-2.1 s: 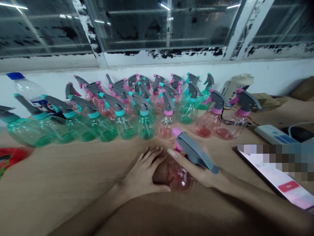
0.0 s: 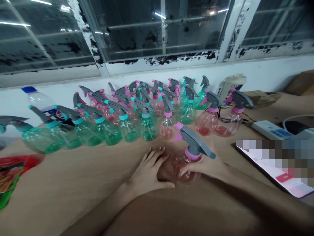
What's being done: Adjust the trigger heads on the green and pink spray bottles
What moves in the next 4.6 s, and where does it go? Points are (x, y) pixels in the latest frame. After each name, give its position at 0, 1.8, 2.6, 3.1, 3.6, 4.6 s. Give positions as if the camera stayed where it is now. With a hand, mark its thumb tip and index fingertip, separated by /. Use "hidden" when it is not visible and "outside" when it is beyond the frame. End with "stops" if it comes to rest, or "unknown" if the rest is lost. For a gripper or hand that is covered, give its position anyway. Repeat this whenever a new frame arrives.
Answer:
pink spray bottle with grey trigger head: (189, 157) (190, 116) stops
pink spray bottle with grey trigger head: (209, 117) (208, 116) (228, 167) (211, 162) (193, 155) (189, 153)
right hand: (176, 168)/(177, 134) (207, 114)/(211, 113) (224, 172)/(223, 140) unknown

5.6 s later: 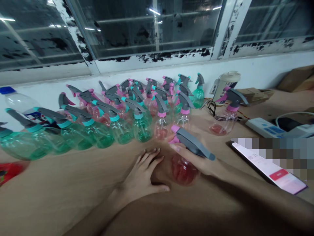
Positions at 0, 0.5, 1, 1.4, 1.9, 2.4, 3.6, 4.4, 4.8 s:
pink spray bottle with grey trigger head: (187, 161) (187, 160) (189, 162) (190, 163) (187, 162) (187, 161) (188, 161) (190, 168) (196, 169)
right hand: (173, 146)/(172, 143) (176, 149)/(172, 127) unknown

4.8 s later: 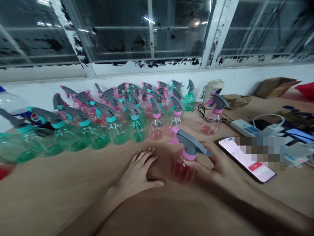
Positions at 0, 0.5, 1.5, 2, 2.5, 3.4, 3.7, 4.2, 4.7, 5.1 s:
pink spray bottle with grey trigger head: (186, 161) (202, 126) (195, 117) stops
pink spray bottle with grey trigger head: (213, 118) (213, 118) (213, 118) (217, 115) (215, 150) (203, 152) (202, 151) (197, 146) (195, 146) (194, 147)
right hand: (189, 162)/(189, 151) (201, 122)/(204, 118) (221, 117)/(223, 120) (212, 113)/(217, 114) (205, 155)/(205, 147) (188, 158)/(184, 135) (191, 151)/(191, 145) (184, 147)/(188, 144) (181, 148)/(180, 137) (180, 148)/(178, 140)

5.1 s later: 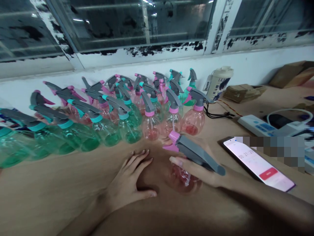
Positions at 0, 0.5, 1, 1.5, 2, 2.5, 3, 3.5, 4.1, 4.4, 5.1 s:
pink spray bottle with grey trigger head: (188, 168) (188, 168) (188, 169) (188, 170) (188, 170) (188, 171) (188, 171) (189, 172) (188, 171) (188, 171) (190, 177)
right hand: (172, 161)/(169, 151) (174, 157)/(178, 155) unknown

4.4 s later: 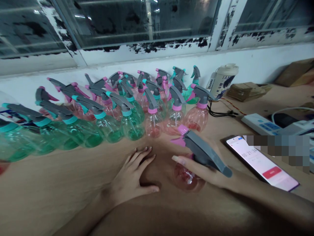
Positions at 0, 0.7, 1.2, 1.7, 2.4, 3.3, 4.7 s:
pink spray bottle with grey trigger head: (192, 166) (198, 178) (200, 186) (217, 130) (223, 110) (217, 115) (217, 115)
left hand: (157, 190)/(156, 157) (157, 190)/(155, 157) (155, 189)/(155, 156) (156, 188)/(154, 156) (155, 186)/(154, 157) (121, 181)/(123, 165) (132, 173)/(136, 166)
right hand: (176, 159)/(177, 137) (176, 157)/(186, 158) (185, 183)/(187, 133) unknown

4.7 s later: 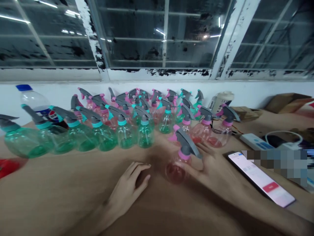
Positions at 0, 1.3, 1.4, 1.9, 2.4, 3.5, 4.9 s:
left hand: (147, 176)/(150, 170) (157, 168)/(156, 159) stops

